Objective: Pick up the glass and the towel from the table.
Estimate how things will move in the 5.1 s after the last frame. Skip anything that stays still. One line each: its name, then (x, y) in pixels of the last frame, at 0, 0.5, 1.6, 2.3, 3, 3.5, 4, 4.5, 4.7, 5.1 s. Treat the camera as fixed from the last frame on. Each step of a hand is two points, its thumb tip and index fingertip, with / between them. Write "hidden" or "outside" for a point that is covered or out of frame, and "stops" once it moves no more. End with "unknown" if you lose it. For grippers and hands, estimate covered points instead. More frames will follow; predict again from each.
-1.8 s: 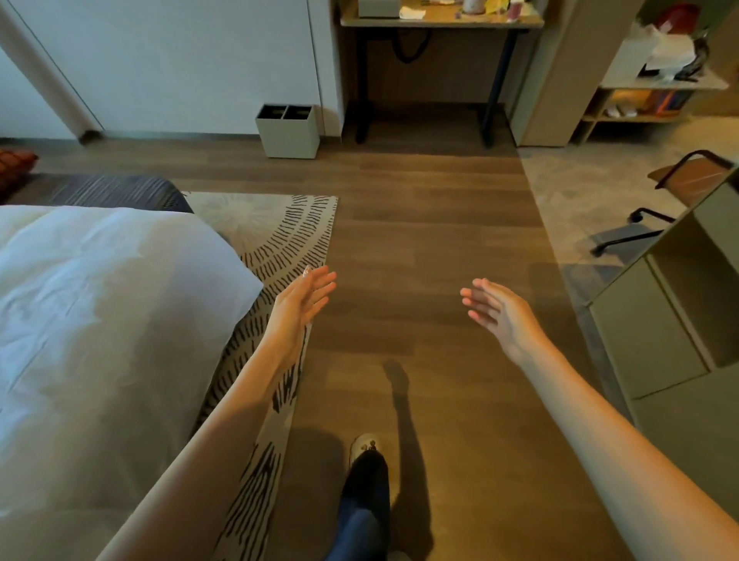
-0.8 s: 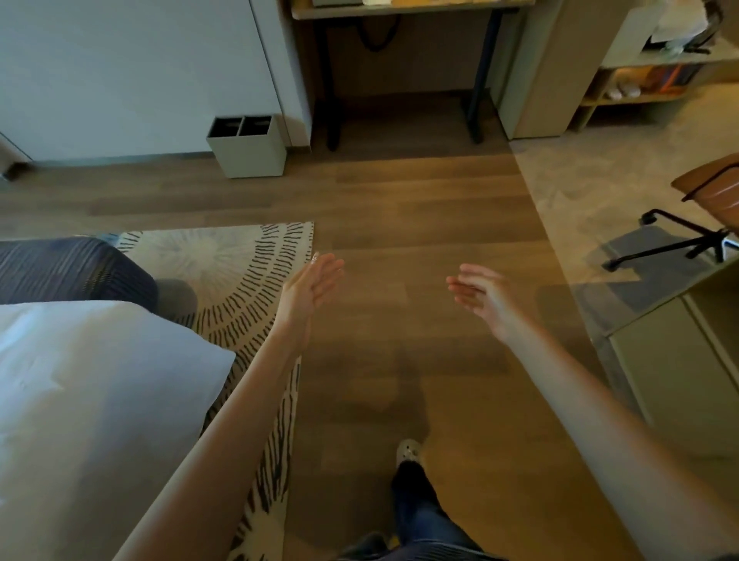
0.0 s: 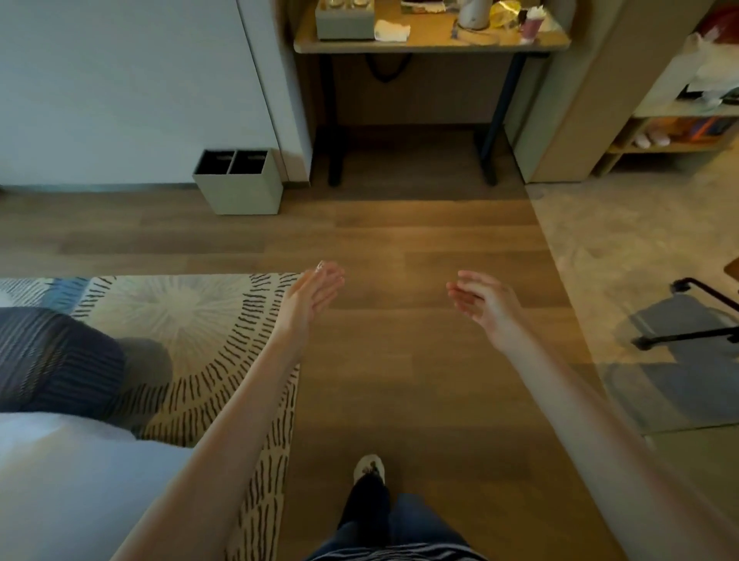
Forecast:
clear drinking glass: (360, 2) (360, 2) (360, 2) (360, 2) (360, 2) (360, 2) (360, 2) (360, 2) (360, 0) outside
left hand: (322, 266)/(338, 265) (344, 173)/(357, 176) (348, 56)/(357, 59) (364, 19)/(368, 21) outside outside outside outside outside outside
right hand: (458, 285)/(456, 274) (449, 190)/(447, 185) (416, 71)/(415, 70) (417, 25)/(414, 26) outside outside outside (383, 6)/(382, 6) (386, 16)/(385, 15) (386, 25)/(385, 27)

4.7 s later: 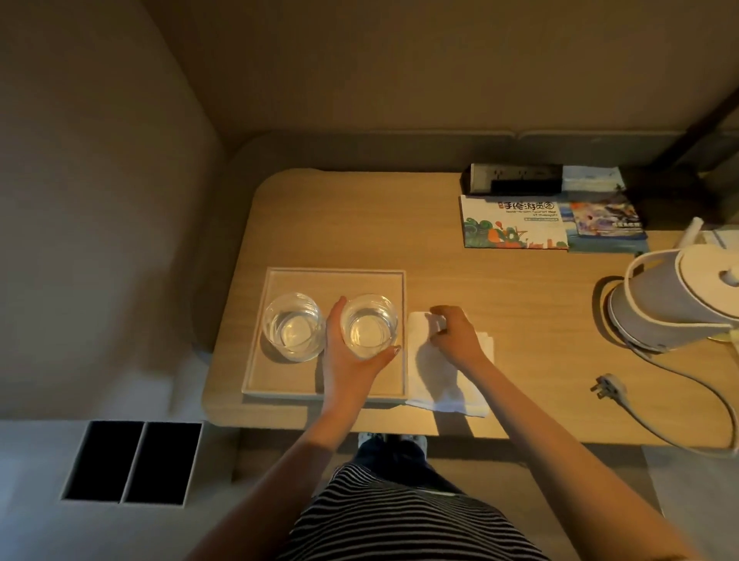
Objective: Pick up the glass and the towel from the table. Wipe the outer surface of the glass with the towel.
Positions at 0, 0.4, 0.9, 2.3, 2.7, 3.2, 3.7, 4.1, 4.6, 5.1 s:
clear drinking glass: (369, 325) (371, 311) (405, 298) hidden (402, 259) (407, 250) (391, 237) (413, 234) (401, 245) (408, 222)
small white towel: (448, 365) (448, 372) (467, 311) (426, 260) (444, 269) (451, 264) (429, 260) (459, 269) (434, 237) (449, 256)
left hand: (399, 351)/(345, 298) (402, 334)/(347, 283) (416, 287)/(423, 287) (398, 257)/(431, 267) (422, 262)/(415, 257) (402, 236)/(435, 253) (416, 232)/(428, 242) (407, 240)/(423, 225) (385, 215)/(437, 225) (396, 207)/(434, 223)
right hand: (437, 335)/(433, 313) (435, 350)/(431, 339) (465, 285)/(471, 284) (421, 295)/(402, 268) (451, 249)/(443, 228) (463, 236)/(459, 205) (431, 262)/(414, 244) (479, 246)/(469, 213) (453, 231)/(424, 208) (467, 245)/(445, 216)

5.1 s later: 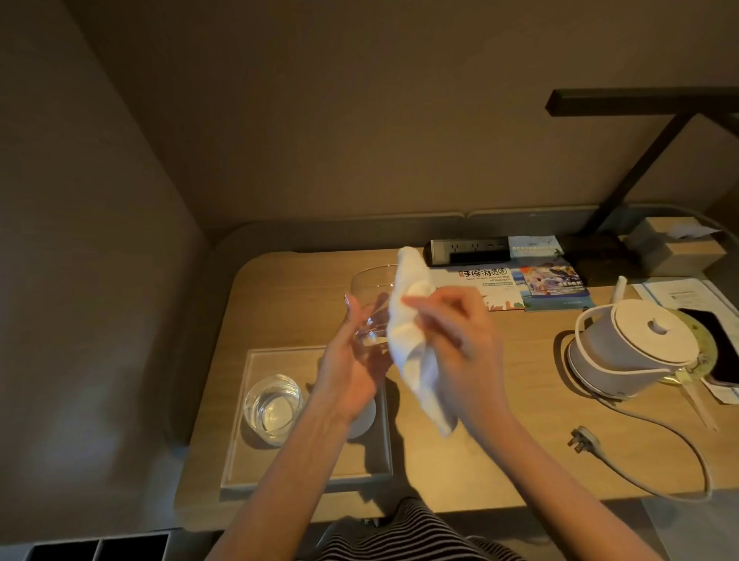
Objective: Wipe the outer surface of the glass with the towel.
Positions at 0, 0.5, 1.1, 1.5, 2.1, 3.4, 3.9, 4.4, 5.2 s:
clear drinking glass: (375, 304) (358, 304) (377, 304) (361, 301) (351, 311) (359, 295) (373, 304) (387, 304) (401, 339)
small white towel: (412, 333) (395, 318) (424, 332) (402, 324) (391, 316) (396, 320) (404, 291) (444, 304) (413, 353)
left hand: (363, 296)/(398, 302) (355, 291)/(401, 302) (345, 283)/(390, 295) (341, 285)/(392, 296) (334, 288)/(395, 297) (352, 286)/(399, 303) (374, 314)/(388, 299) (345, 284)/(390, 299) (379, 287)/(392, 308)
right hand: (426, 323)/(404, 301) (394, 326)/(373, 312) (425, 308)/(419, 289) (402, 334)/(383, 325) (398, 301)/(374, 296) (391, 338)/(371, 333) (413, 279)/(391, 269) (447, 267)/(443, 248) (407, 367)/(395, 352)

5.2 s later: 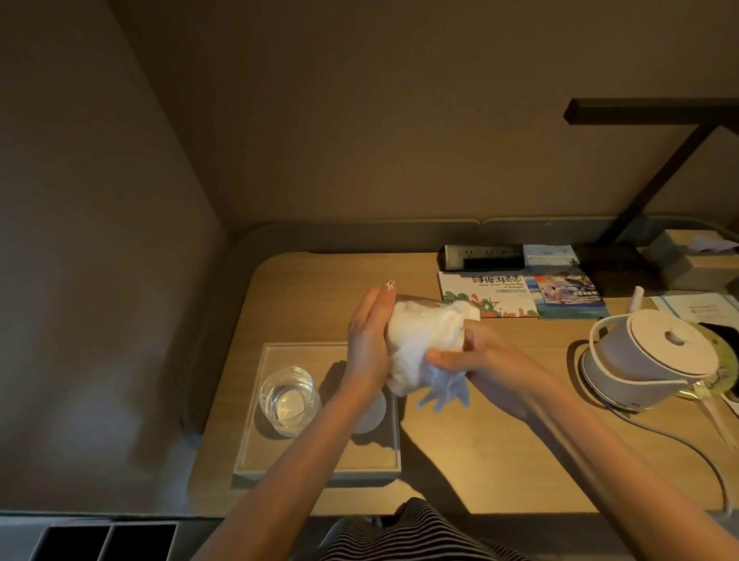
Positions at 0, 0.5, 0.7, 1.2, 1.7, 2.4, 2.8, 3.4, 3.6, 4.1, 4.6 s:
clear drinking glass: (416, 333) (410, 330) (415, 331) (432, 305) (424, 318) (432, 324) (420, 315) (418, 303) (420, 310) (401, 317) (415, 318)
small white towel: (427, 346) (435, 324) (434, 329) (467, 303) (445, 344) (448, 346) (453, 311) (454, 305) (448, 310) (434, 310) (427, 345)
left hand: (396, 281)/(407, 304) (393, 276)/(415, 298) (390, 274)/(410, 300) (385, 278)/(422, 311) (418, 296)/(412, 286) (416, 294)/(413, 306) (384, 251)/(426, 308) (375, 265)/(414, 292) (385, 258)/(420, 289) (367, 260)/(415, 308) (394, 295)/(398, 287)
right hand: (420, 359)/(409, 344) (419, 383)/(403, 346) (398, 370)/(395, 353) (427, 340)/(441, 317) (451, 321)/(426, 310) (448, 321)/(426, 316) (412, 362)/(418, 335) (419, 344)/(423, 322) (410, 357)/(408, 337) (411, 361)/(409, 350) (426, 334)/(411, 319)

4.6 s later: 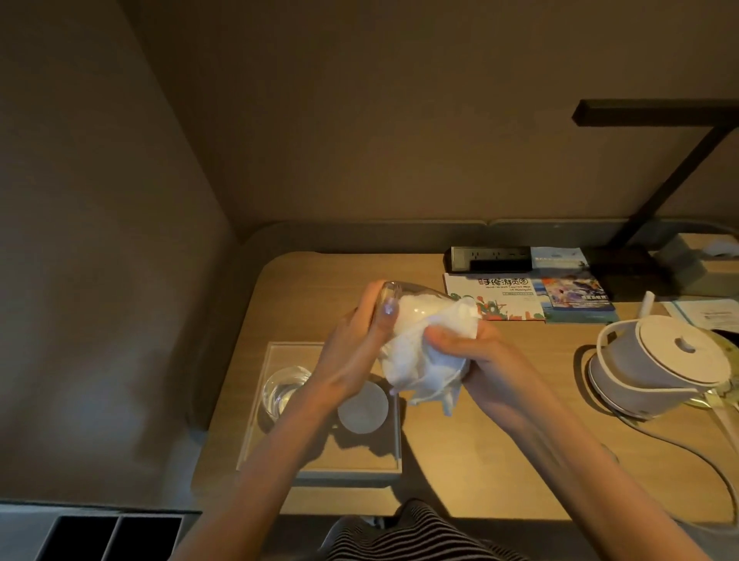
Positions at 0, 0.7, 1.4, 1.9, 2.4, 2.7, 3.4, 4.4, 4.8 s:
clear drinking glass: (416, 320) (429, 322) (421, 333) (422, 331) (398, 329) (408, 326) (410, 315) (386, 326) (404, 327)
small white towel: (427, 348) (445, 350) (442, 352) (435, 349) (431, 327) (423, 351) (432, 333) (421, 295) (445, 302)
left hand: (394, 297)/(400, 289) (399, 300)/(412, 282) (404, 315)/(403, 316) (391, 293)/(403, 314) (370, 278)/(410, 307) (388, 302)/(398, 309) (397, 291)/(397, 301) (365, 288)/(404, 315) (370, 298)/(411, 310)
right hand: (426, 337)/(412, 321) (443, 339)/(432, 317) (436, 334)/(424, 324) (415, 353)/(406, 332) (392, 379)/(397, 359) (420, 342)/(402, 325) (412, 340)/(410, 318) (423, 290)/(408, 302) (430, 244)/(423, 277)

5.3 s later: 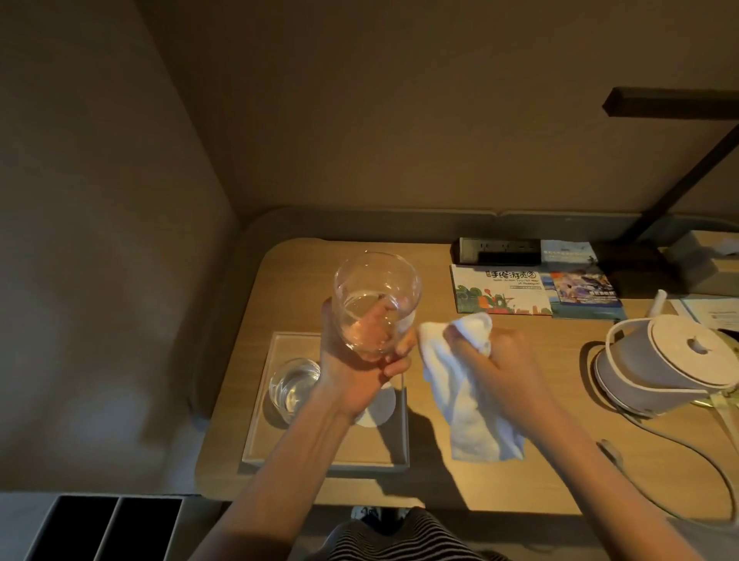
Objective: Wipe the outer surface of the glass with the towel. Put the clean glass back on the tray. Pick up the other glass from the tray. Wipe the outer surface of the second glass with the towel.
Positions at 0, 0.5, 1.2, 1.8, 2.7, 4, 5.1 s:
clear drinking glass: (376, 303) (353, 342) (348, 381) (348, 384) (371, 388) stops
clear drinking glass: (294, 389) (294, 389) (294, 389) (294, 389) (285, 369) (426, 324) (404, 306)
small white towel: (466, 391) (441, 414) (441, 414) (441, 414) (443, 420) (471, 309) (448, 323)
left hand: (346, 291)/(405, 309) (343, 325)/(398, 347) (328, 413)/(363, 444) (309, 440)/(265, 390) (317, 409)/(285, 362) (415, 308)/(424, 324) (380, 290)/(399, 290)
right hand: (449, 332)/(489, 374) (420, 384)/(416, 335) (362, 425)/(383, 363) (355, 425)/(376, 366) (448, 415)/(474, 379) (475, 319)/(459, 299) (452, 325)/(426, 290)

